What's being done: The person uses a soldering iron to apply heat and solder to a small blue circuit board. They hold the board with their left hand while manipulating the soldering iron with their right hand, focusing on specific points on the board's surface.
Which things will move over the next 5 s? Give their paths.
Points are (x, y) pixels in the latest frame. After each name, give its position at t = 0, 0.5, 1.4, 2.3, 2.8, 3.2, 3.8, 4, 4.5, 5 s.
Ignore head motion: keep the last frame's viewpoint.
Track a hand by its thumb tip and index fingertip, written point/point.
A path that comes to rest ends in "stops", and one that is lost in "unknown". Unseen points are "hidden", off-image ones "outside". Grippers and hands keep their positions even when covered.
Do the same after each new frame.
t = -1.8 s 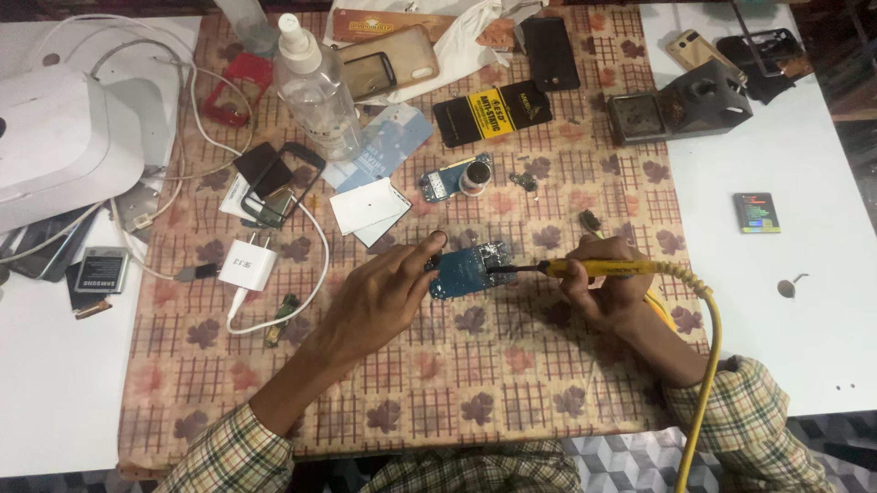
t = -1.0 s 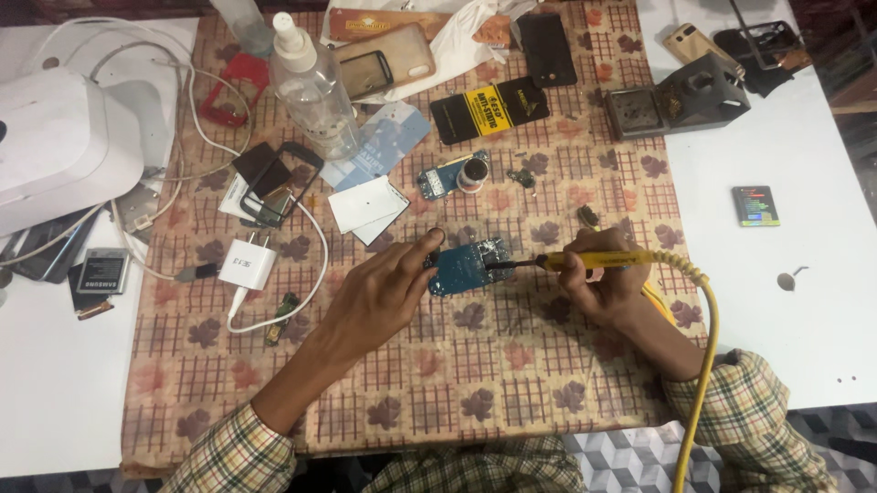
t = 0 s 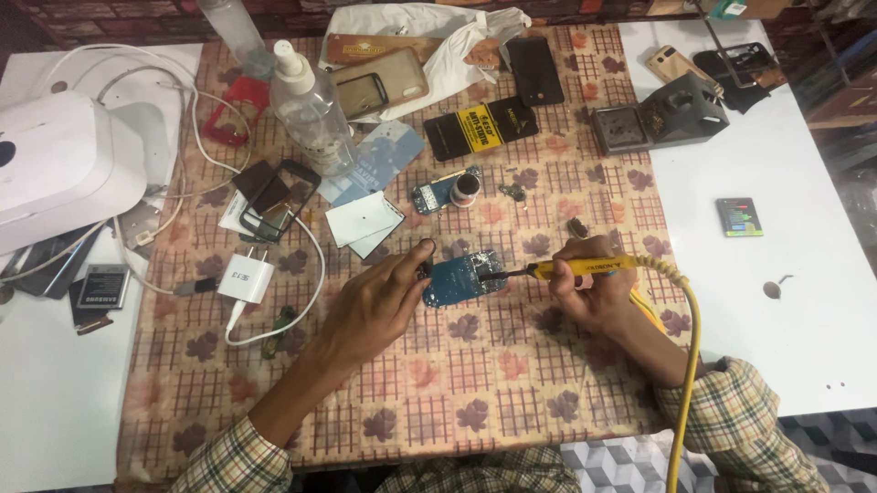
black and yellow tweezers: hidden hidden (382, 417) (395, 254) (401, 258) (403, 261) (405, 255) stops
left hand: (426, 285)/(422, 241) (427, 286)/(425, 245) (403, 402)/(400, 390) (390, 255)/(377, 231) (393, 261)/(382, 242) (396, 262)/(385, 250) (401, 266)/(388, 235) stops

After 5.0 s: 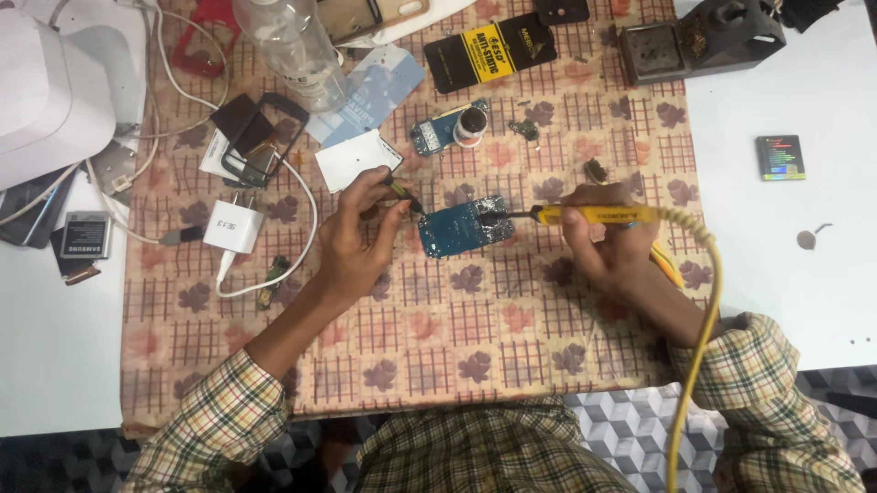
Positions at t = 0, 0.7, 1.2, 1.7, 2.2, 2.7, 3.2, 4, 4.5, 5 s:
yellow soldering iron: (584, 215) (594, 229) (595, 232) (605, 233) (601, 240) (596, 238) (595, 238) (591, 235) (591, 241) (588, 245)
right hand: (572, 207)/(577, 197) (579, 215)/(593, 211) (575, 220)/(595, 217) (583, 220)/(604, 214) (581, 233)/(610, 221) (577, 232)/(604, 221) (576, 231)/(598, 221) (573, 233)/(596, 223) (568, 236)/(586, 223) (567, 243)/(587, 235)

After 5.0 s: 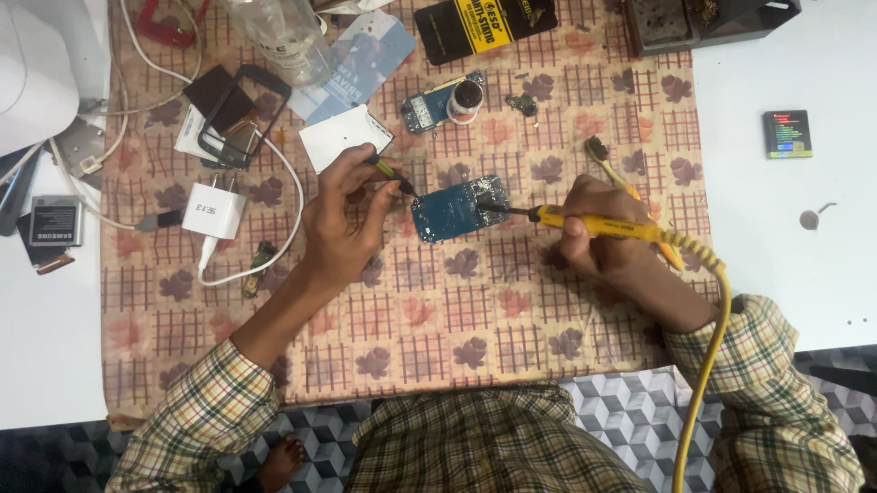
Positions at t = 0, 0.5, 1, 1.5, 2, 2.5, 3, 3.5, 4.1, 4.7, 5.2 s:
yellow soldering iron: (589, 223) (588, 215) (593, 224) (597, 222) (594, 214) (595, 215) (598, 218) (599, 223) (599, 223) (608, 227) (607, 221)
right hand: (566, 221)/(588, 212) (563, 214)/(576, 198) (572, 224)/(588, 208) (576, 217)/(591, 202) (572, 212)/(594, 200) (575, 213)/(599, 201) (579, 217)/(598, 206) (578, 217)/(587, 201) (584, 216)/(593, 201) (589, 216)/(598, 202) (591, 212)/(607, 199)

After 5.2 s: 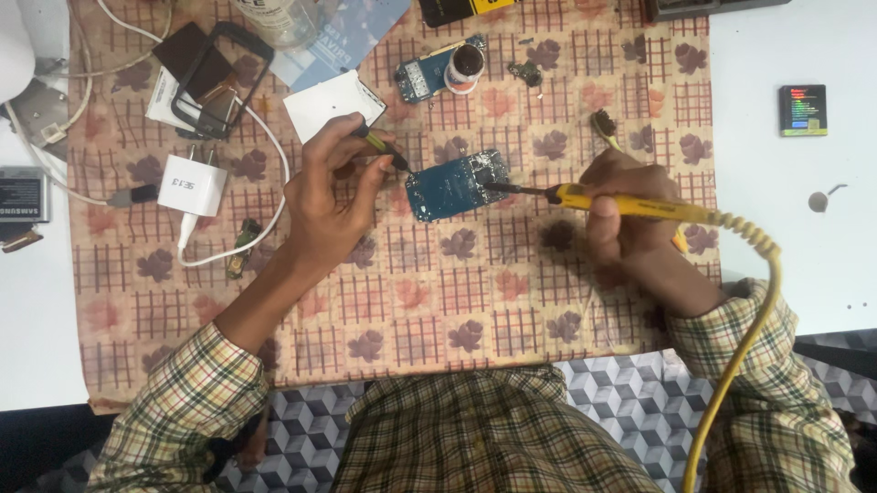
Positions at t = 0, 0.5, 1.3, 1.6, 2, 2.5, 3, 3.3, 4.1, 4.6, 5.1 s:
right hand: (599, 193)/(619, 179) (591, 198)/(612, 179) (603, 197)/(619, 177) (603, 199)/(615, 180) (604, 200)/(632, 184) (592, 199)/(601, 181) (600, 201)/(626, 184) (601, 201)/(614, 183) (609, 205)/(627, 183) (614, 204)/(651, 186) (606, 196)/(619, 179)

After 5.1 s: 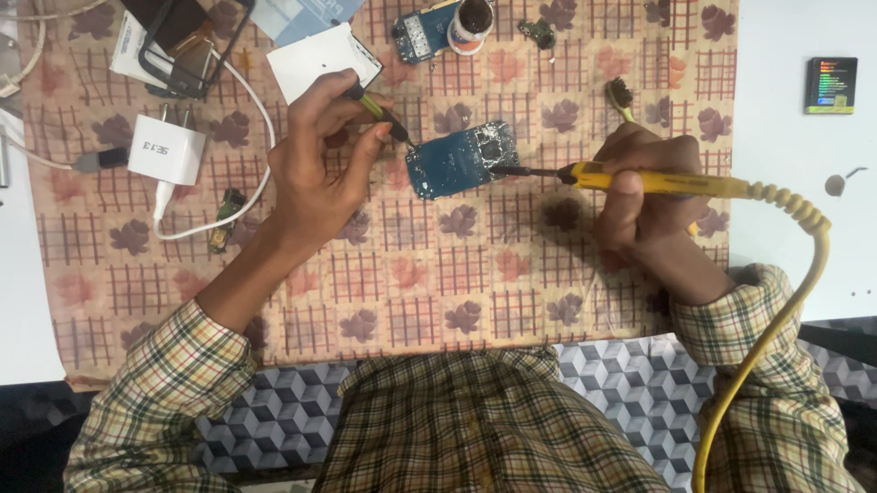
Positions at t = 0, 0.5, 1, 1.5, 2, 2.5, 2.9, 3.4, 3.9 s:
yellow soldering iron: (639, 181) (637, 178) (639, 182) (643, 173) (631, 177) (633, 173) (629, 163) (652, 148) (639, 159)
left hand: (380, 122)/(346, 74) (380, 122)/(346, 74) (381, 127)/(351, 83) (376, 125)/(344, 71) (372, 131)/(341, 76) (391, 150)/(350, 73) (391, 149)/(348, 69) (390, 142)/(348, 64) (390, 141)/(350, 64)
right hand: (623, 173)/(637, 155) (625, 174)/(640, 158) (621, 174)/(639, 165) (630, 167)/(645, 156) (617, 167)/(636, 160) (623, 162)/(645, 157) (616, 137)/(611, 148) (647, 136)/(645, 133) (628, 143)/(678, 126)

